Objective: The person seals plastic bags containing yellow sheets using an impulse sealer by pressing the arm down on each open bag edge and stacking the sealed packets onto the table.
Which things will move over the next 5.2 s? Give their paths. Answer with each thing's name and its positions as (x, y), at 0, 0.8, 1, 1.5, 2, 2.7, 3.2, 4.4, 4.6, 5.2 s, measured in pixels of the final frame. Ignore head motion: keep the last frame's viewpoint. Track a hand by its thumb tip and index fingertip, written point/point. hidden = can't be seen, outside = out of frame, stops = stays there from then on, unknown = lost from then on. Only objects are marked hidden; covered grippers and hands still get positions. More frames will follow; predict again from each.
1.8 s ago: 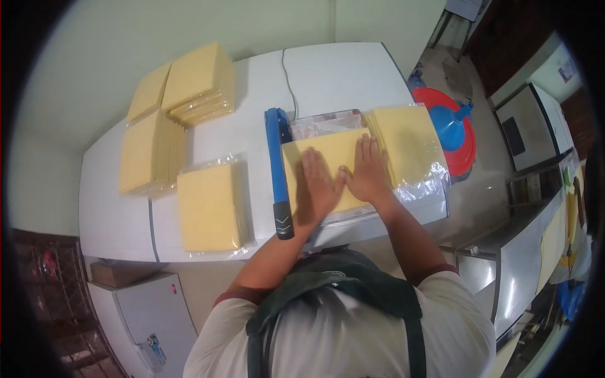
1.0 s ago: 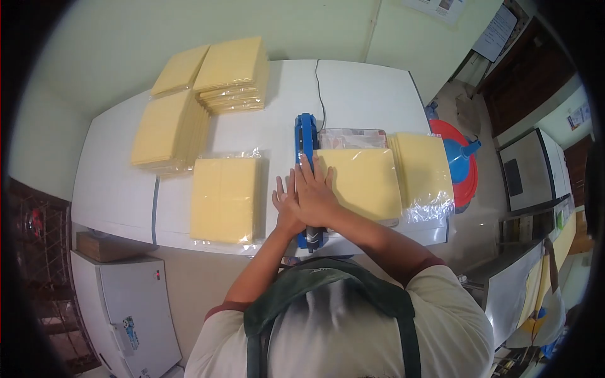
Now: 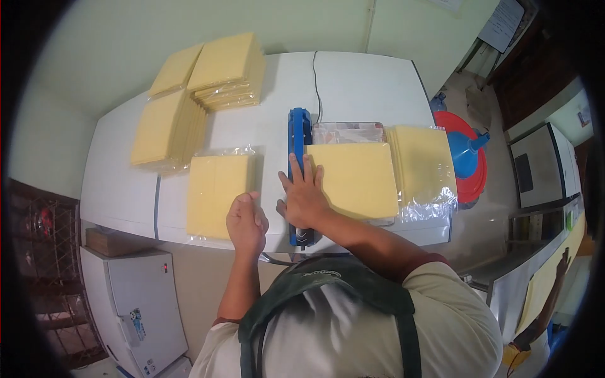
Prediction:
bagged packet of yellow sheets: (352, 181) (351, 219) (313, 240) (217, 195) stops
bagged packet of yellow sheets: (425, 165) (425, 165) (425, 165) (425, 165) (425, 165) (431, 167) (375, 192) (350, 185) (348, 184) (346, 182)
left hand: (243, 192)/(257, 193) (334, 235)/(343, 232) (290, 252)/(294, 237) (184, 202)/(184, 189) (185, 200)/(192, 195) (280, 164)/(295, 160) (271, 159)/(290, 154) (288, 152)/(288, 161) (278, 150)/(276, 161) (363, 185)/(350, 160)
right hand: (282, 199)/(287, 170) (372, 191)/(372, 185) (342, 229)/(334, 215) (235, 203)/(248, 192) (354, 239)/(348, 239) (446, 193)/(442, 196) (362, 130)/(354, 126) (338, 178)/(355, 149) unknown

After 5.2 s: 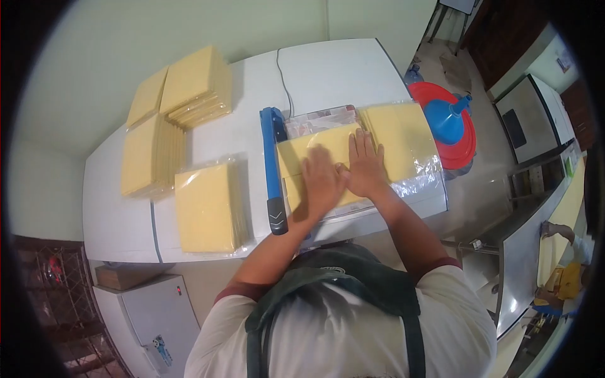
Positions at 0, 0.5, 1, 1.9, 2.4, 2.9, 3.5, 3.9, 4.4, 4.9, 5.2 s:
bagged packet of yellow sheets: (326, 170) (330, 171) (329, 168) (329, 168) (329, 174) (269, 248) (200, 212) stops
left hand: (343, 169)/(325, 147) (303, 179)/(287, 157) (265, 186)/(259, 171) (234, 219)/(257, 206) (336, 223)/(350, 226) (244, 260)/(244, 243) (177, 224)/(169, 212) (291, 257)/(272, 218) (298, 237)/(281, 211) (194, 251)/(215, 232) (173, 257)/(186, 251)
right hand: (339, 164)/(355, 134) (287, 159)/(292, 135) (254, 204)/(259, 175) (263, 206)/(258, 183) (323, 131)/(331, 132) (298, 240)/(291, 221) (226, 220)/(237, 202) (390, 168)/(394, 162) (396, 165)/(407, 148) (263, 256)/(255, 242) (224, 235)/(242, 216)

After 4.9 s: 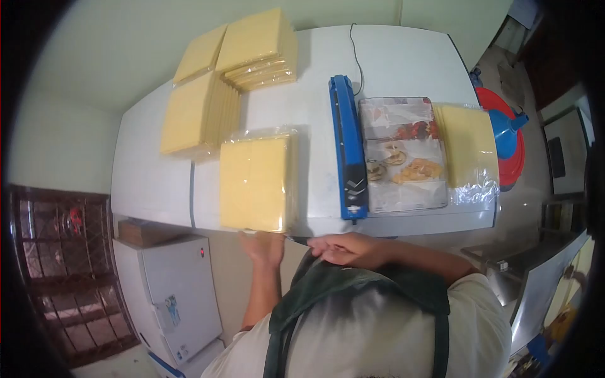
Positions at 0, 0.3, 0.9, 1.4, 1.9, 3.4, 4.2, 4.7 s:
bagged packet of yellow sheets: (254, 184) (251, 182) (259, 174) (266, 183) (264, 176) stops
left hand: (239, 224)/(264, 206) (209, 225)/(225, 219) (228, 190)/(243, 193) (278, 135)/(276, 121) (279, 125)/(271, 136) (274, 170)/(274, 136) unknown
right hand: (328, 246)/(318, 228) (277, 212)/(298, 193) (279, 188)/(295, 178) (311, 222)/(310, 215) (289, 207)/(309, 191) (286, 162)/(299, 148) (305, 191)/(302, 181) (303, 220)/(305, 217)

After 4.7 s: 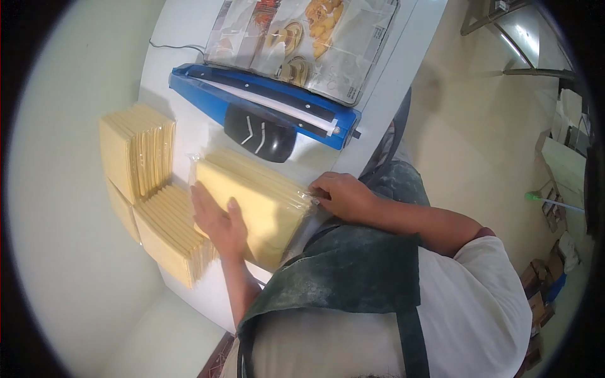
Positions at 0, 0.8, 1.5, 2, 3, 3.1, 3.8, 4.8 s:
bagged packet of yellow sheets: (248, 212) (241, 218) (243, 212) (234, 216) stops
bagged packet of yellow sheets: outside outside outside outside outside outside (312, 1) (293, 40)
left hand: (230, 197)/(199, 182) (191, 166)/(197, 165) (227, 186)/(189, 174) (226, 188)/(184, 180) (238, 128)/(241, 105) (268, 142)/(259, 120) (244, 154)/(236, 129) (222, 102)/(230, 107)
right hand: (317, 197)/(316, 190) (292, 249)/(300, 241) (311, 218)/(315, 215) (333, 210)/(331, 207) outside outside (193, 18)/(187, 30) (285, 31)/outside

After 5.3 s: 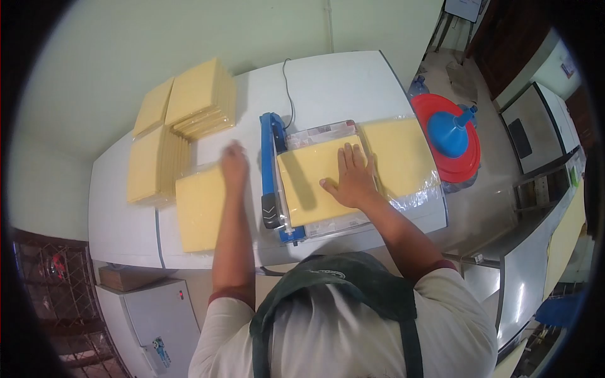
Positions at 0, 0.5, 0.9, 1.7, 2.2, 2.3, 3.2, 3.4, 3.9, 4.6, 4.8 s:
bagged packet of yellow sheets: (327, 180) (326, 181) (325, 179) (328, 178) (328, 178) (328, 178) (324, 180) (331, 193) (259, 248) (204, 211) (203, 210)
left hand: (234, 142)/(236, 145) (318, 176)/(295, 155) (312, 183)/(283, 160) (286, 210)/(274, 187) (237, 224)/(244, 207) (236, 230)/(242, 213) (331, 240)/(342, 239) (333, 231)/(347, 231) (228, 264)/(223, 245) (187, 202)/(175, 189) (206, 175)/(203, 168)

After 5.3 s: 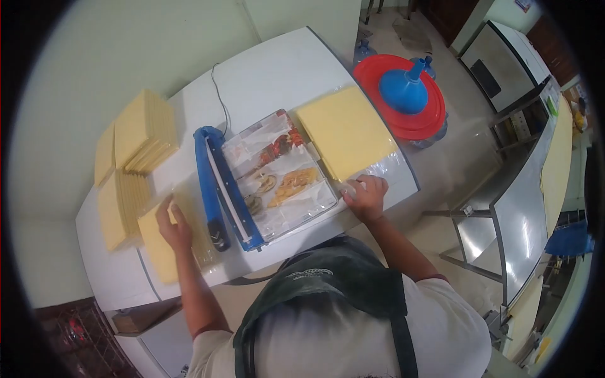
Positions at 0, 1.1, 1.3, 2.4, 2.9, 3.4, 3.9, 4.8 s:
bagged packet of yellow sheets: (347, 133) (338, 125) (301, 165) (271, 179) stops
left hand: (174, 204)/(169, 194) (215, 184)/(217, 172) (207, 186)/(210, 175) (211, 173)/(214, 175) (147, 241)/(150, 196) (246, 189)/(217, 176) (242, 209)/(224, 188) (189, 250)/(195, 231)
right hand: (347, 192)/(352, 180) (333, 56)/(325, 59) (247, 117)/(240, 116) (266, 172)/(274, 134) (268, 172)/(276, 133) (270, 174)/(276, 138) (202, 224)/(204, 196) (212, 223)/(211, 203)

